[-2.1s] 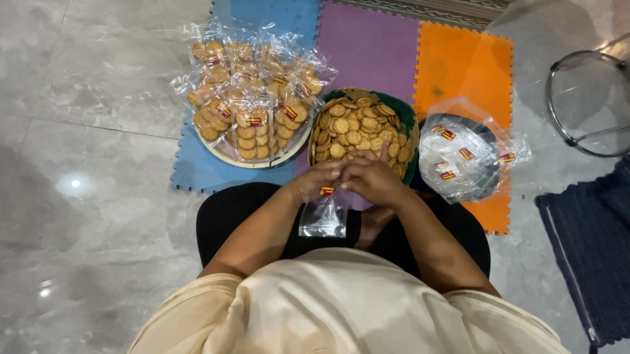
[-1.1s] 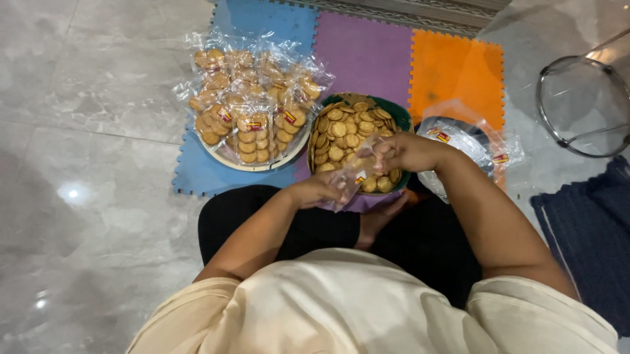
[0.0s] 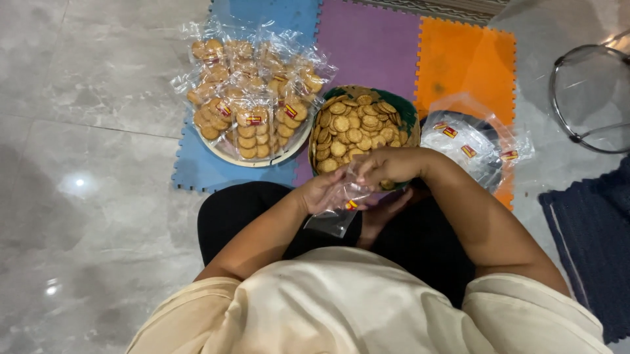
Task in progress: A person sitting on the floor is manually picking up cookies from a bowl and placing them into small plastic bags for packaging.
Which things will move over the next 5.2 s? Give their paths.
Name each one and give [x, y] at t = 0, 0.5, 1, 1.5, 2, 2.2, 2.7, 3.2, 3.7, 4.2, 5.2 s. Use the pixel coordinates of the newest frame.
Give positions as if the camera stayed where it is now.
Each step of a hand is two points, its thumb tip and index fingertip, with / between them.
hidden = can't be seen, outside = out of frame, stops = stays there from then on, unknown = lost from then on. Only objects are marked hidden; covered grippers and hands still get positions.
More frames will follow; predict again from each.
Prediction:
clear plastic bag with red and yellow label: [344, 201] [332, 202] [321, 187] [319, 183] [320, 187] [319, 183] [320, 182] [322, 183] [341, 132] [337, 129] [339, 135]
round golden cookie: hidden hidden hidden [366, 125] [336, 158] [336, 155] [335, 154] [323, 190] [316, 145] [311, 142] [307, 138]
round golden cookie: hidden hidden hidden hidden hidden hidden hidden [331, 172] [336, 137] [331, 136] [330, 141]
left hand: [344, 167]/[365, 168] [326, 162]/[357, 177] [306, 150]/[340, 157] [310, 145]/[343, 158] [314, 150]/[343, 160] [312, 144]/[342, 154] [312, 150]/[328, 160] [316, 147]/[344, 155] [321, 153]/[324, 140] [317, 149]/[317, 138] [314, 144]/[313, 136]
right hand: [364, 184]/[364, 189] [352, 169]/[351, 170] [336, 148]/[336, 136] [373, 132]/[376, 117] [346, 151]/[344, 145] [357, 136]/[357, 131] [372, 154]/[376, 147] [338, 155]/[335, 150] [369, 125]/[377, 118] [377, 132]/[389, 113] [362, 152]/[369, 145]

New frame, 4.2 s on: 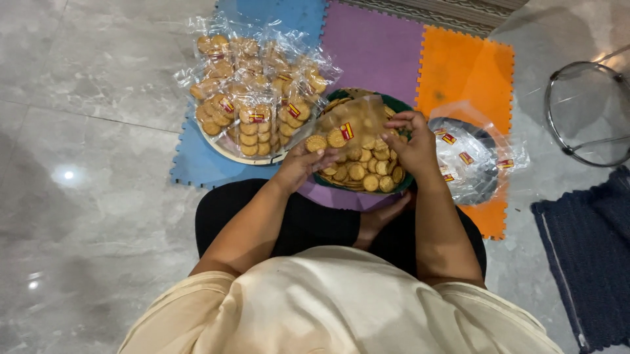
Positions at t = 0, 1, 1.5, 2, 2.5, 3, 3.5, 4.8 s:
clear plastic bag with red and yellow label: [343, 132] [345, 138] [346, 142] [346, 147] [343, 153] [339, 149] [328, 128] [331, 136]
round golden cookie: [316, 144] [312, 140] [315, 136] [315, 136] [316, 140] [308, 140] [292, 130] [296, 134]
round golden cookie: [337, 138] [335, 143] [335, 145] [332, 151] [322, 157] [310, 157] [298, 147] [301, 151]
left hand: [322, 150]/[322, 140] [319, 145]/[318, 137] [320, 148]/[323, 144] [308, 136]/[314, 139] [314, 139]/[320, 144] [313, 142]/[314, 138] [295, 129]/[298, 130] [299, 136]/[303, 138]
right hand: [383, 136]/[396, 118] [367, 156]/[374, 149] [349, 160]/[351, 144] [341, 168]/[346, 150] [343, 170]/[343, 156] [353, 163]/[352, 170] [386, 132]/[388, 124] [397, 129]/[406, 126]

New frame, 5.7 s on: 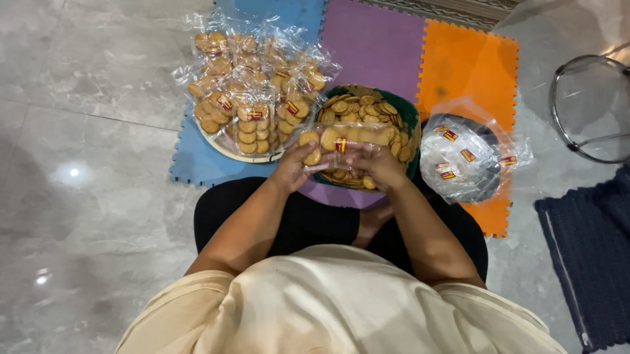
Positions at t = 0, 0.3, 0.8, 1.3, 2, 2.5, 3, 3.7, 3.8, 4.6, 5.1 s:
clear plastic bag with red and yellow label: [343, 146] [344, 144] [343, 146] [342, 149] [334, 138] [320, 126] [324, 129] [330, 136] [325, 133] [338, 151] [340, 152]
round golden cookie: [308, 140] [310, 141] [309, 142] [308, 144] [299, 140] [286, 135] [289, 137] [294, 137] [292, 137] [304, 145] [305, 144]
round golden cookie: [331, 139] [333, 140] [328, 140] [327, 142] [315, 135] [302, 128] [307, 130] [312, 134] [309, 132] [321, 144] [324, 142]
round golden cookie: hidden hidden hidden hidden hidden hidden [387, 117] [362, 135] [347, 130] [338, 161] [333, 158]
left hand: [315, 141]/[317, 136] [314, 145]/[317, 144] [314, 143]/[320, 144] [318, 144]/[320, 144] [310, 140]/[314, 142] [295, 134]/[299, 135] [302, 135]/[306, 138] [307, 140]/[309, 138] [303, 139]/[306, 137] [320, 149]/[317, 144] [321, 149]/[319, 147]
right hand: [346, 162]/[349, 146] [346, 151]/[350, 137] [347, 152]/[346, 140] [345, 158]/[345, 143] [370, 137]/[371, 137] [351, 158]/[353, 150] [389, 122]/[403, 115] [374, 131]/[375, 125] [367, 136]/[369, 122] [350, 164]/[348, 149] [350, 167]/[347, 149]

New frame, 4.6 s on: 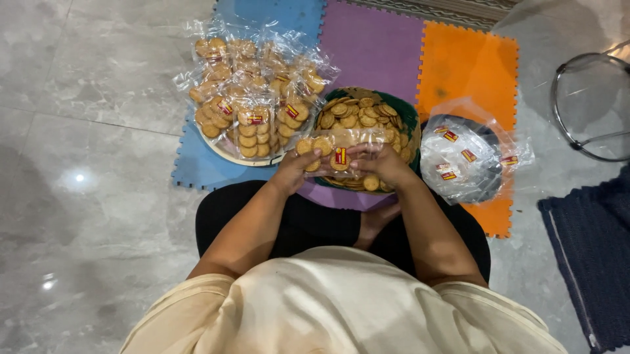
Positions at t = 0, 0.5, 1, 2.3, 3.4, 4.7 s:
clear plastic bag with red and yellow label: [339, 152] [340, 154] [341, 155] [321, 130] [327, 137] [334, 144]
round golden cookie: [304, 147] [306, 146] [308, 146] [288, 135] [294, 138] [299, 141]
round golden cookie: [311, 164] [312, 164] [312, 165] [299, 153] [301, 156] [305, 160]
round golden cookie: [322, 146] [325, 144] [328, 144] [305, 129] [311, 133] [317, 138]
round golden cookie: [339, 162] [333, 160] [326, 163] [313, 144] [316, 149] [321, 154]
round golden cookie: hidden hidden hidden [364, 155] [382, 128] [341, 144]
left hand: [320, 151]/[317, 146] [322, 151]/[319, 148] [321, 152]/[320, 150] [303, 142]/[299, 135] [309, 144]/[305, 136] [313, 149]/[311, 141]
right hand: [351, 166]/[348, 150] [351, 168]/[348, 150] [354, 172]/[347, 155] [367, 151]/[370, 153] [390, 131]/[397, 120] [355, 155]/[356, 141]

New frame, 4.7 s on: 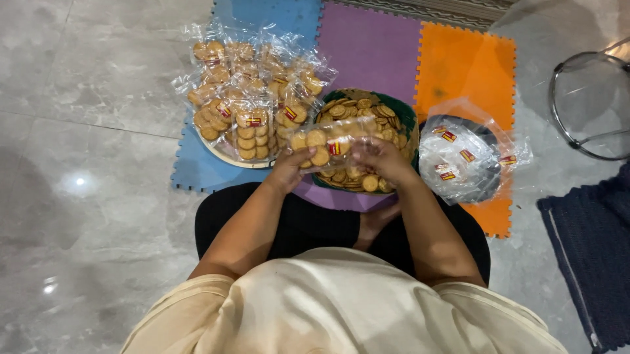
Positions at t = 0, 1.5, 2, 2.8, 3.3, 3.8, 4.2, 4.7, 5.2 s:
clear plastic bag with red and yellow label: [333, 145] [342, 155] [338, 176] [325, 145] [338, 160] [341, 165] [341, 169] [342, 175] [338, 176]
round golden cookie: [340, 145] [342, 147] [335, 170] [316, 144] [327, 158] [329, 164] [331, 166] [333, 169] [333, 172]
round golden cookie: hidden hidden hidden hidden [378, 122] [366, 145] [353, 167] [347, 178] [343, 183]
left hand: [312, 150]/[310, 142] [304, 137]/[324, 143] [334, 179]/[335, 177] [317, 153]/[319, 145] [327, 169]/[328, 158] [329, 175]/[331, 163] [330, 176]/[332, 161] [336, 183]/[338, 168] [334, 188]/[335, 176]
right hand: [353, 155]/[355, 142] [354, 154]/[359, 146] [352, 175]/[352, 168] [352, 181]/[349, 166] [386, 125]/[395, 117] [371, 144]/[371, 133] [361, 168]/[355, 158] [358, 171]/[354, 165] [357, 182]/[352, 176]

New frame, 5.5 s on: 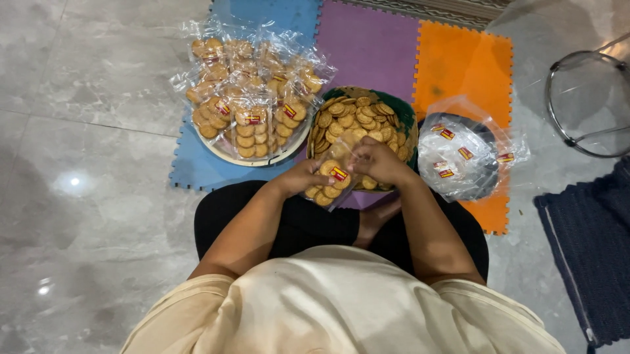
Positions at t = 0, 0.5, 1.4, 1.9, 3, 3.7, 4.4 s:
clear plastic bag with red and yellow label: [335, 173] [325, 145] [325, 150] [333, 161] [332, 169] [331, 171] [327, 154]
round golden cookie: [330, 168] [312, 147] [315, 151] [322, 161] hidden hidden hidden
round golden cookie: [341, 179] [326, 152] [329, 157] [334, 169] hidden hidden hidden
round golden cookie: hidden hidden hidden [375, 130] [337, 163] [330, 158] [317, 142]
left hand: [332, 183]/[334, 171] [319, 158]/[317, 141] [323, 163]/[321, 147] [330, 175]/[328, 157] [332, 181]/[334, 163] [332, 169]/[333, 165] [320, 153]/[321, 147]
right hand: [351, 173]/[350, 164] [394, 134]/[397, 128] [383, 163]/[387, 148] [381, 127]/[386, 115] [347, 172]/[346, 160] [344, 159]/[347, 152] [368, 177]/[374, 167]

